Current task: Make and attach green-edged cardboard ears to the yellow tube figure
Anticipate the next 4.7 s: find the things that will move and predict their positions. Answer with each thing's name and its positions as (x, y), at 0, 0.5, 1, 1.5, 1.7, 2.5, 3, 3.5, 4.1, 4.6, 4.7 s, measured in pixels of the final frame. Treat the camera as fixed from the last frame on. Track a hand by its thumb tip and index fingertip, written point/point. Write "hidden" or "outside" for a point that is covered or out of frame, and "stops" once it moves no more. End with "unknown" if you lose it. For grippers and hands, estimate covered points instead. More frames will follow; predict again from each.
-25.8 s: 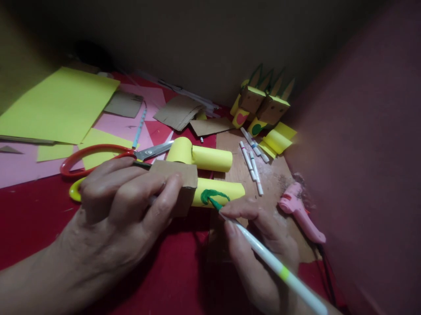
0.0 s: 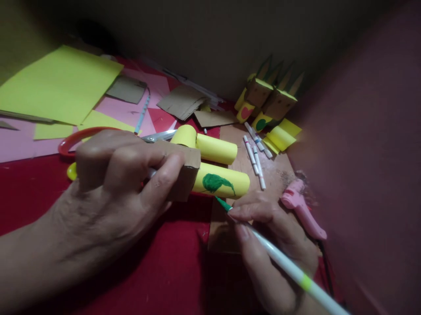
yellow tube figure with cardboard head: (196, 171) (194, 165) (220, 133) (237, 118) (248, 112) (207, 127) (193, 112) (180, 124) (180, 133) (180, 137) (182, 142)
white marker with green tip: (282, 260) (286, 224) (304, 178) (317, 184) (338, 198) hidden hidden (329, 247) (313, 284) (290, 289) (286, 289)
left hand: (163, 187)/(180, 159) (169, 176)/(188, 134) (170, 205)/(184, 197) (250, 186)/(228, 188) (254, 154)/(221, 179) (157, 93)/(237, 138) unknown
right hand: (242, 216)/(232, 229) (247, 212)/(246, 207) (306, 176)/(303, 170) (328, 177)/(322, 176) (365, 197)/(330, 179) unknown

